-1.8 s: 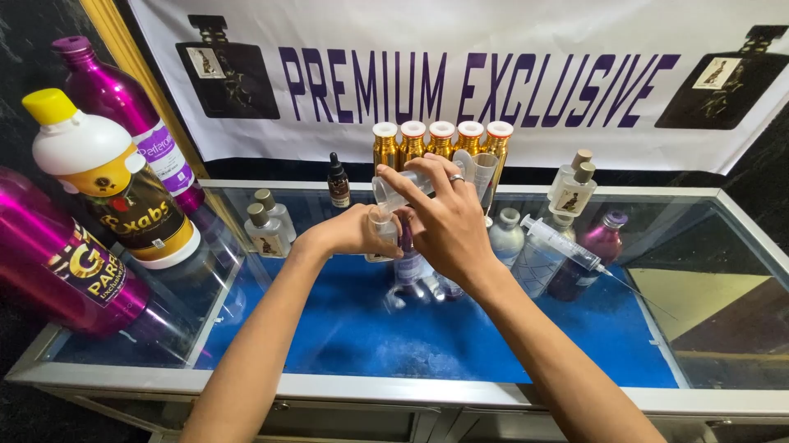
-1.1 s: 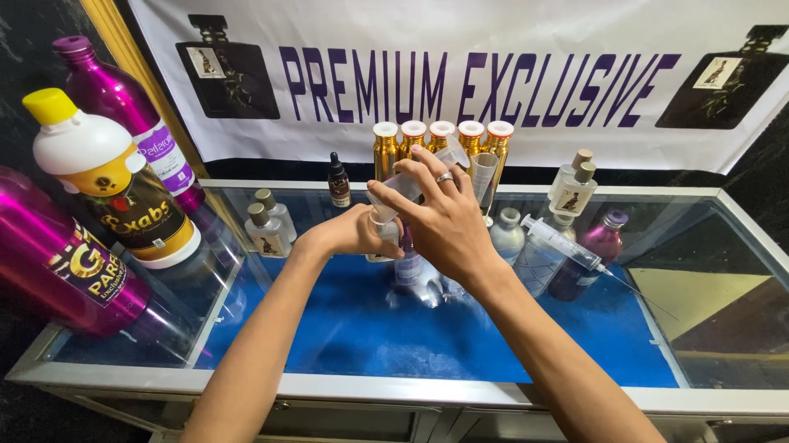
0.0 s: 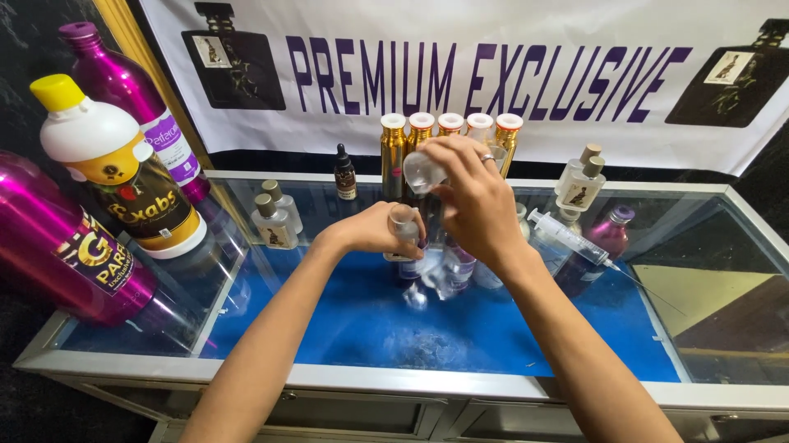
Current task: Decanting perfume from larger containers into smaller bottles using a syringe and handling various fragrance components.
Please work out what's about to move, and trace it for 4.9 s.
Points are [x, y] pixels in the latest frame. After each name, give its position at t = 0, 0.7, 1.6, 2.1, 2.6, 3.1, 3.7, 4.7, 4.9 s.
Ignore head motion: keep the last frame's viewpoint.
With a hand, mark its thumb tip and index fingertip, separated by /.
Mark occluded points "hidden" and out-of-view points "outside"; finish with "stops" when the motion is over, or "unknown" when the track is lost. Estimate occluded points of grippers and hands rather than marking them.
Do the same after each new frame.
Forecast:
large clear measuring cup: [438, 169] [417, 169] [444, 176] [449, 183] [447, 175] stops
small clear funnel: [403, 220] [405, 224] [405, 220] [399, 215] [374, 188] [382, 202] [384, 205] hidden hidden
gold spray cap with tube: [496, 217] [496, 217] [496, 217] [496, 217] [496, 217] [496, 217] [495, 218] [464, 179] [457, 183]
left hand: [424, 261]/[426, 240] [432, 266]/[424, 231] [426, 263]/[425, 237] [438, 233]/[427, 231] [404, 193]/[396, 216] [388, 216]/[375, 234] [390, 219]/[376, 233] [378, 244]/[393, 224] [397, 266]/[412, 235]
right hand: [435, 182]/[423, 146] [419, 187]/[381, 186] [430, 182]/[452, 153] [435, 210]/[460, 222] [435, 231]/[442, 214] [514, 171]/[519, 189] [492, 232]/[508, 211] [455, 186]/[455, 168] [443, 191]/[438, 170]

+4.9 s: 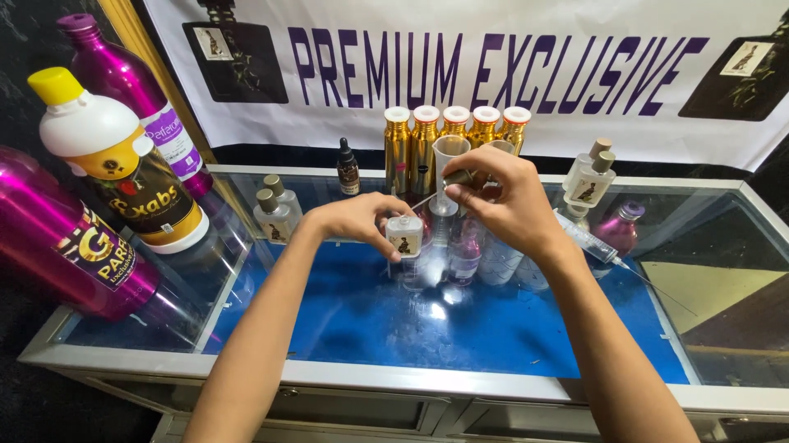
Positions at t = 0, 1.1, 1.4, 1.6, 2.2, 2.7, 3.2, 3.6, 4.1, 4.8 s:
square glass perfume bottle: [404, 239] [403, 239] [403, 240] [403, 239] [406, 241] [408, 242] [408, 243] [408, 240] [347, 241] [270, 241]
gold spray cap with tube: [460, 178] [406, 212] [406, 214] [406, 213] [409, 215] [406, 215] [407, 216] [408, 216] [342, 217] [258, 219]
left hand: [399, 262]/[415, 231] [419, 264]/[418, 234] [417, 261]/[408, 244] [415, 258]/[402, 248] [412, 262]/[411, 243] [419, 264]/[400, 251] [418, 264]/[395, 251] [400, 268]/[407, 239] [421, 189]/[431, 182] [464, 234]/[481, 223]
right hand: [446, 186]/[441, 164] [398, 224]/[402, 201] [398, 226]/[410, 207] [403, 226]/[415, 209] [397, 227]/[398, 205] [403, 229]/[399, 198] [401, 230]/[404, 203] [419, 251]/[429, 245] [369, 258]/[384, 254] [277, 257]/[299, 244]

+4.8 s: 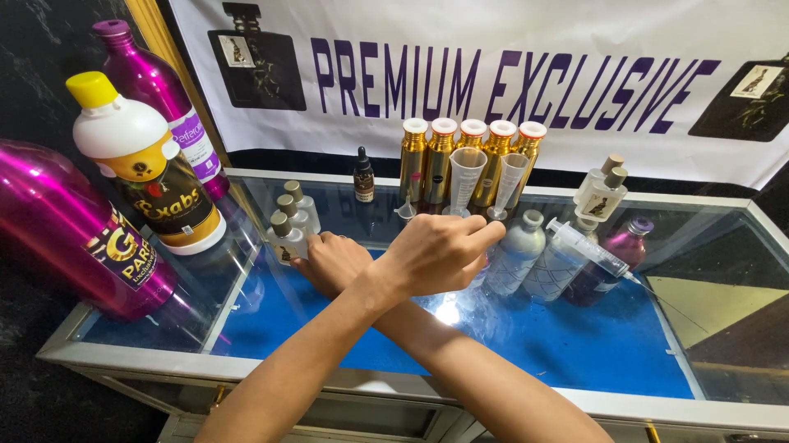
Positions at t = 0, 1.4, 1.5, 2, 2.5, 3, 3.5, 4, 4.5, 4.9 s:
large clear measuring cup: [464, 181] [464, 181] [464, 181] [471, 179] [342, 210] stops
small clear measuring cup: [508, 183] [508, 183] [508, 183] [508, 183] [508, 183] [511, 180] [412, 188] [389, 187] stops
small clear funnel: [406, 210] [359, 214] stops
left hand: [481, 244]/[499, 234] [470, 231]/[469, 232] [468, 235]/[468, 236] [464, 218]/[459, 221] [468, 226]/[465, 233] [460, 214]/[457, 223] [474, 233]/[476, 237] [450, 216]/[449, 223] [446, 230]/[437, 233] [445, 239]/[437, 237]
right hand: [294, 261]/[314, 249] [406, 241]/[420, 239] [412, 239]/[425, 238] [441, 242]/[456, 229] [450, 231]/[459, 220] [459, 217]/[473, 210] [451, 240]/[455, 232] [436, 229]/[453, 228] [447, 233]/[446, 230] [448, 200]/[456, 217]

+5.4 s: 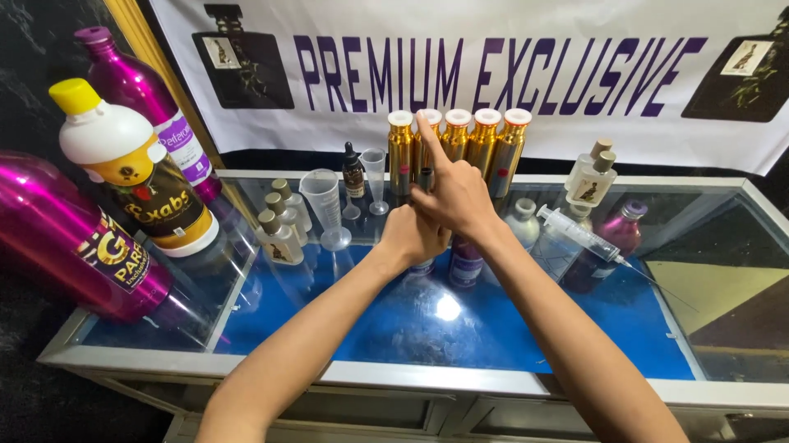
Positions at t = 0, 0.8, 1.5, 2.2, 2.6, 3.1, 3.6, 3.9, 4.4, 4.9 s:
gold bottle with pink dot: [399, 158] [399, 158] [424, 186] [452, 190] stops
white bottle cap: [399, 118] [399, 118] [456, 164] [473, 162] [474, 159] [475, 160] [478, 160] [478, 159] [479, 161] [517, 161]
left hand: [439, 223]/[427, 235] [437, 221]/[425, 236] [451, 224]/[432, 234] [467, 211]/[450, 181] stops
right hand: [415, 189]/[421, 114] [416, 187]/[405, 128] [440, 173]/[459, 171] [459, 155]/[465, 144] [463, 157]/[467, 145] [468, 157]/[463, 140] [478, 155]/[463, 126] [478, 159]/[463, 139] [471, 161]/[469, 148] [510, 172]/[525, 158]

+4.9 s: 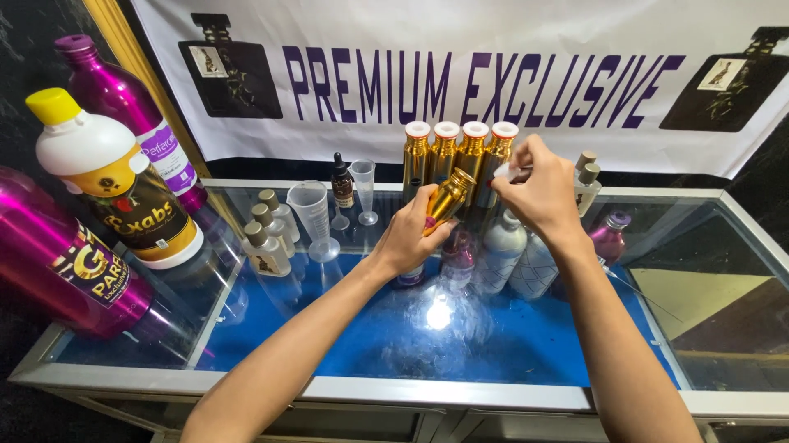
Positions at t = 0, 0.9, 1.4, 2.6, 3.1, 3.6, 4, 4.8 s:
gold bottle with pink dot: [446, 202] [445, 199] [444, 200] [487, 228] [487, 229] [487, 231] [478, 221] [438, 197]
white bottle cap: [504, 174] [496, 217] stops
clear syringe with long needle: [599, 261] [599, 261] [563, 229] [565, 158] [567, 159] [590, 163] [634, 160] [623, 159]
left hand: [454, 225]/[445, 192] [454, 225]/[442, 191] [454, 224]/[441, 192] [490, 260]/[484, 221] [490, 262]/[485, 222] [487, 262]/[485, 222] [479, 246]/[472, 213] [453, 242]/[429, 206]
right hand: [498, 183]/[513, 170] [493, 227]/[509, 228] [512, 207]/[523, 211] [639, 117]/[577, 96] [661, 118]/[594, 148] [703, 128]/[622, 163] [759, 147]/[671, 154] [680, 146]/[646, 134]

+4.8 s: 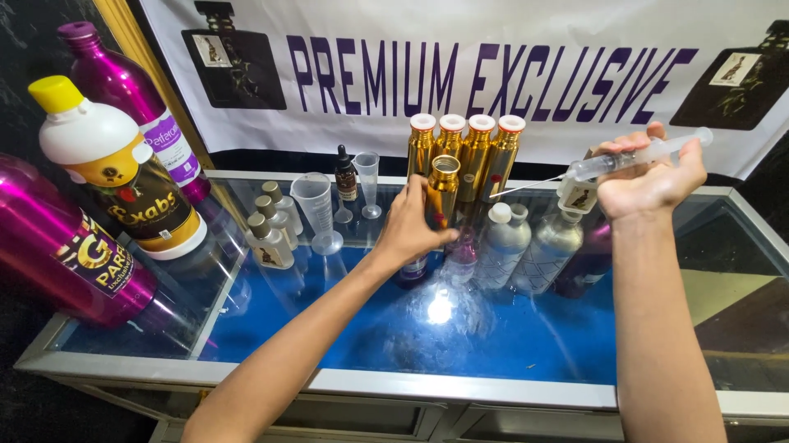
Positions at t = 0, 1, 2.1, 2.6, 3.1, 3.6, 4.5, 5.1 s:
small clear measuring cup: [369, 185] [369, 185] [401, 190] [453, 207] [452, 203] [457, 212] stops
gold bottle with pink dot: [443, 192] [459, 171] stops
clear syringe with long needle: [635, 156] [632, 157] [625, 157] [620, 154] [611, 147] [624, 161] stops
left hand: [456, 238]/[432, 202] [466, 249]/[457, 221] [432, 237]/[405, 240] [453, 226]/[427, 231] [463, 218]/[455, 206] [462, 209]/[463, 223] [449, 194]/[467, 223] [466, 231]/[467, 221]
right hand: [690, 144]/[655, 131] [687, 140]/[652, 130] [690, 136]/[650, 138] [673, 138]/[649, 133] [663, 127]/[637, 114] [734, 137]/[642, 164] [707, 134]/[654, 161] [714, 134]/[654, 151]

